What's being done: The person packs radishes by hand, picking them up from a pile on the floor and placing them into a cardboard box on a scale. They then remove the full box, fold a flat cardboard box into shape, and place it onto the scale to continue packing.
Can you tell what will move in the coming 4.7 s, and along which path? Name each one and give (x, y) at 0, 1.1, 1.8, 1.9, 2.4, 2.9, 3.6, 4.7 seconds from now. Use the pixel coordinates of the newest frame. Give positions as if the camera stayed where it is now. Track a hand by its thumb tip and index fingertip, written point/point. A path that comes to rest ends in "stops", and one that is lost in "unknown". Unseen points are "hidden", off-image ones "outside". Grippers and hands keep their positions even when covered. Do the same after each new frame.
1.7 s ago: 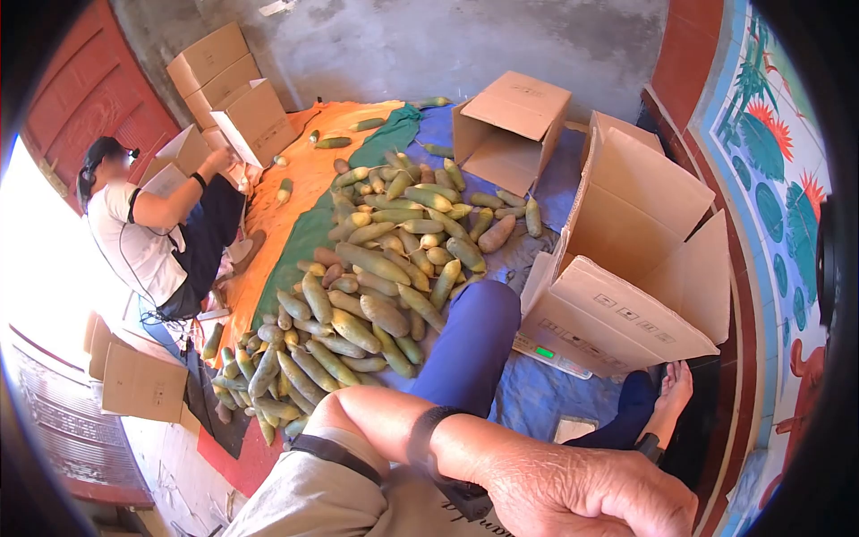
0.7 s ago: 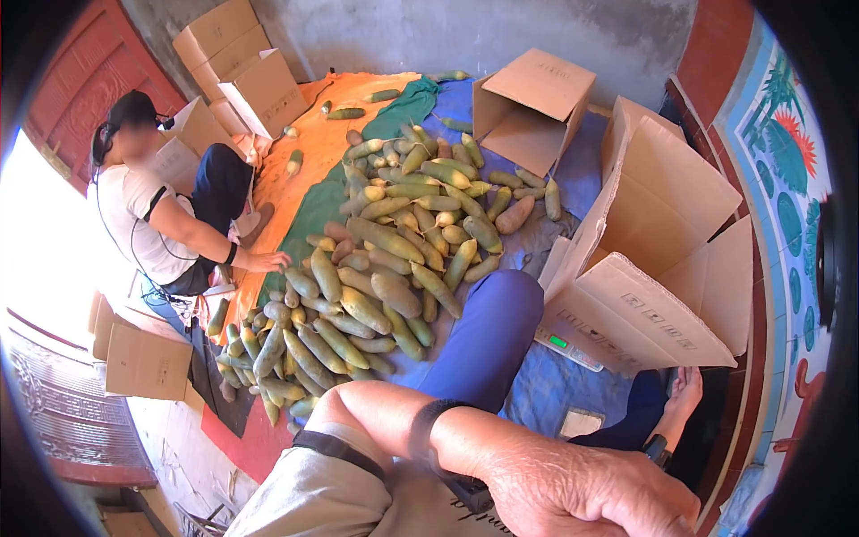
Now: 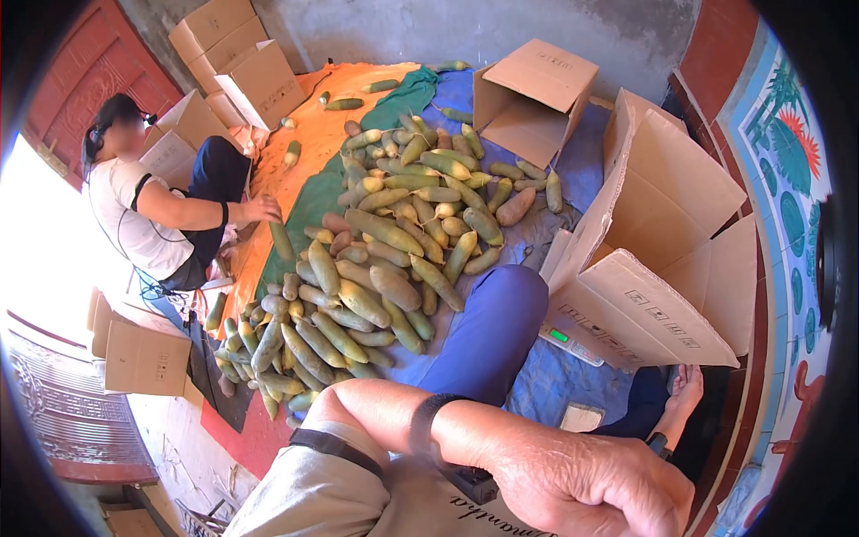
pale green radish: (323, 267) (323, 267) (316, 248) (319, 247) (324, 249) (363, 244) (671, 332) (723, 300)
left hand: outside (351, 276)/(353, 271) (337, 288)/(314, 280) (338, 285)/(314, 279) (336, 283)/(329, 291) (359, 278)/(365, 283) (582, 364)/(604, 327) (628, 309)/(654, 263)
right hand: (698, 366)/(694, 359) (698, 367)/(693, 360) (696, 371)/(691, 365) (695, 371)/(691, 366) (693, 366)/(688, 363) (690, 366)/(686, 362) (757, 389)/(767, 368) (747, 294)/(749, 286)

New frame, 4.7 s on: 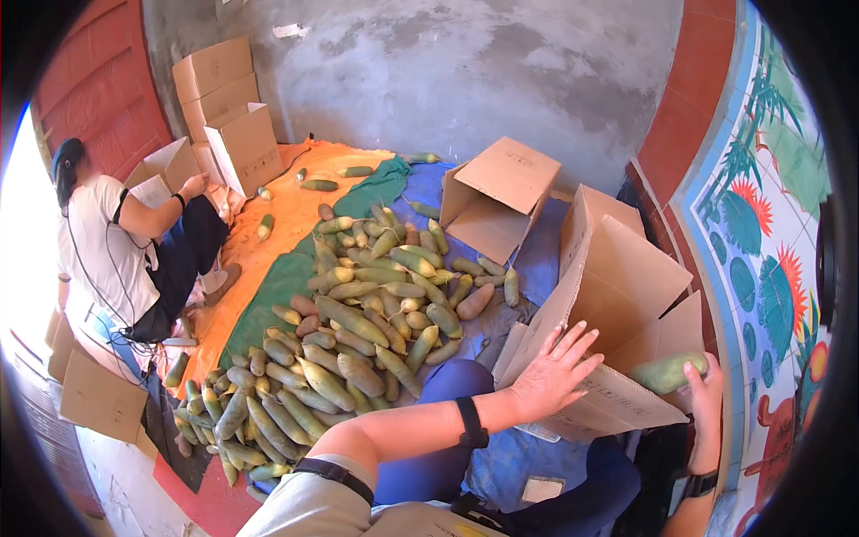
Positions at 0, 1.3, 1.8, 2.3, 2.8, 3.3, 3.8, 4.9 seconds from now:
thick brownish-green radish: (360, 375) (360, 375) (360, 375) (360, 375) (364, 375) (373, 392) (390, 388) (643, 385)
left hand: (579, 393)/(600, 355) (576, 387)/(606, 354) (579, 379)/(603, 350) (451, 326)/(455, 299) (352, 371)/(348, 354) (358, 404)/(347, 383) (387, 386)/(382, 399) (577, 407)/(587, 360)
right hand: (688, 363)/(691, 356) (612, 316)/(613, 316) (635, 389)/(632, 368) (625, 395)/(632, 375) (622, 395)/(631, 374) (624, 401)/(633, 376) (618, 398)/(629, 374) (679, 414)/(696, 365)

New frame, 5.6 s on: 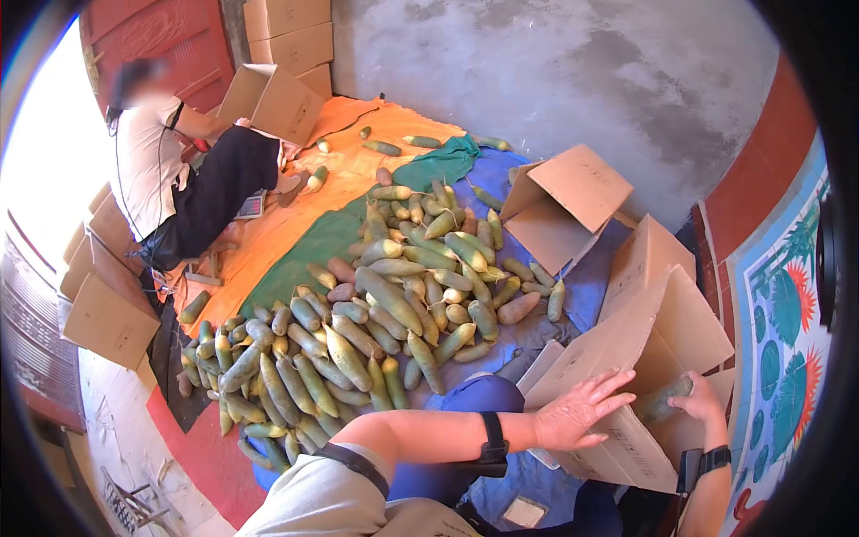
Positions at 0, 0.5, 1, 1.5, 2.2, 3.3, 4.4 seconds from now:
thick brownish-green radish: (662, 400) (635, 399) hidden hidden hidden hidden hidden
yellow-green radish: (346, 358) (346, 358) (346, 358) (346, 358) (355, 369) (346, 367) (418, 369)
left hand: (596, 437)/(632, 392) (596, 441)/(633, 397) (600, 435)/(640, 393) (601, 426)/(630, 377) (354, 354)/(343, 334) (325, 352)/(326, 339) (398, 405)/(382, 385)
right hand: (671, 404)/(683, 378) (631, 416)/(641, 393) (682, 388)/(679, 381) (660, 482)/(680, 454) (626, 518)/(642, 515) (583, 513)/(592, 501) (581, 520)/(588, 512)

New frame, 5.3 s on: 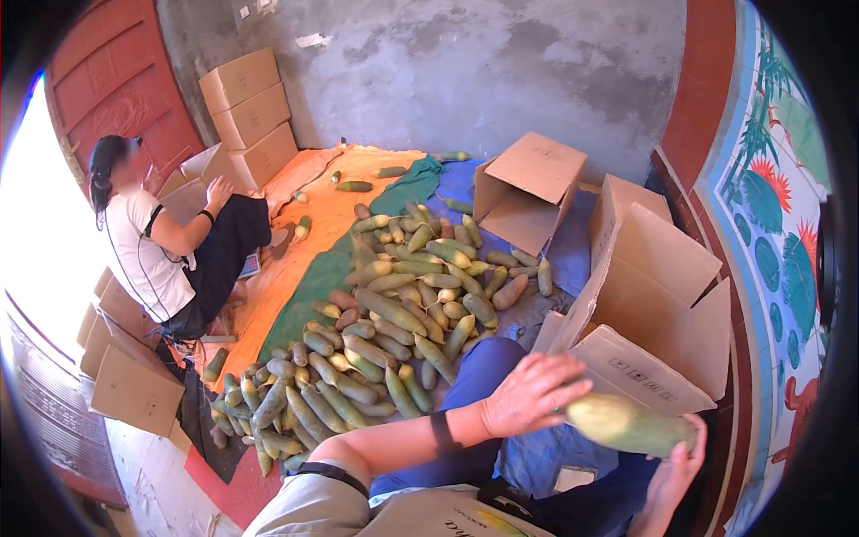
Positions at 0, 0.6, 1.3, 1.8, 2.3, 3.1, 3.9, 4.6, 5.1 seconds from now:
yellow-green radish: (631, 426) (692, 365) hidden hidden hidden hidden hidden hidden hidden
long green radish: (341, 405) (341, 405) (341, 405) (341, 405) (341, 405) hidden (341, 406) (344, 403) (354, 381)
left hand: (565, 419)/(585, 381) (582, 387)/(604, 338) (587, 388)/(604, 334) (589, 386)/(605, 332) (584, 378)/(593, 329) (359, 386)/(347, 373) (369, 429)/(346, 414) (367, 398)/(368, 408) (374, 375)/(381, 381)
right hand: (683, 443)/(690, 413) (700, 370)/(710, 352) (680, 365)/(677, 380) (686, 343)/(686, 344) (675, 410)/(689, 385) (661, 446)/(665, 437) (623, 444)/(625, 436) stops

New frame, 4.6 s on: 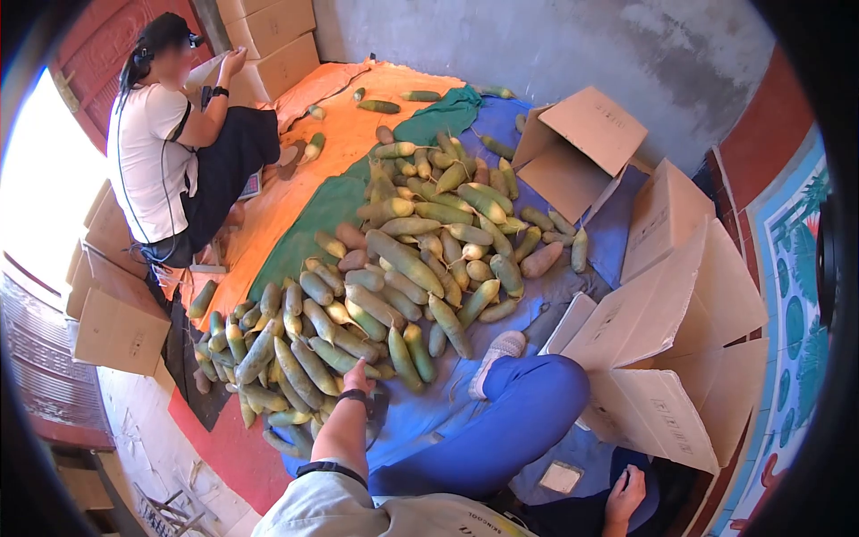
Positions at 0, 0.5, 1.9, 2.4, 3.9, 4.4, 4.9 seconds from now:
long green radish: (338, 358) (353, 344) (740, 414) (709, 423) hidden hidden hidden
left hand: (364, 356)/(364, 367) (377, 339)/(384, 345) (663, 433)/(700, 394) (644, 387)/(665, 353) (607, 349)/(613, 308) (384, 346)/(374, 331) (406, 338)/(399, 326)
right hand: (626, 475)/(630, 469) (625, 475)/(629, 470) (731, 468)/(744, 450) (707, 428)/(712, 415) (663, 493)/(670, 485) (644, 478)/(649, 471) (640, 477)/(643, 471)

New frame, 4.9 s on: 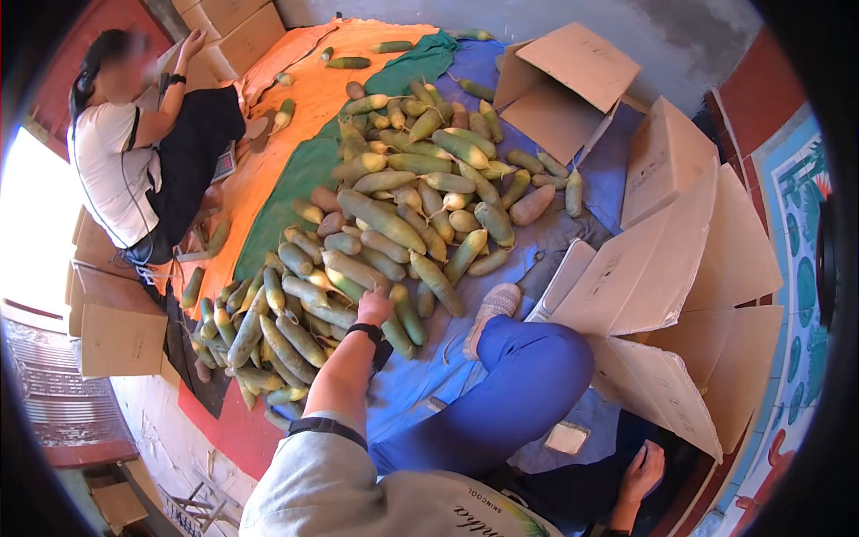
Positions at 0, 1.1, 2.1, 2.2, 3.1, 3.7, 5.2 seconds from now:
tapered green radish: (395, 330) (356, 362) (662, 499) (656, 500) (726, 410) (718, 406) hidden
left hand: (391, 301)/(383, 288) (393, 371)/(387, 363) (614, 494)/(631, 459) (610, 494)/(632, 460) (630, 416)/(665, 353) (625, 420)/(665, 361) (610, 414)/(654, 363)
right hand: (644, 450)/(648, 444) (645, 457)/(649, 452) (679, 520)/(727, 472) (673, 519)/(718, 478) (739, 447)/(759, 441) (710, 413)/(724, 400) (703, 452)/(730, 445)

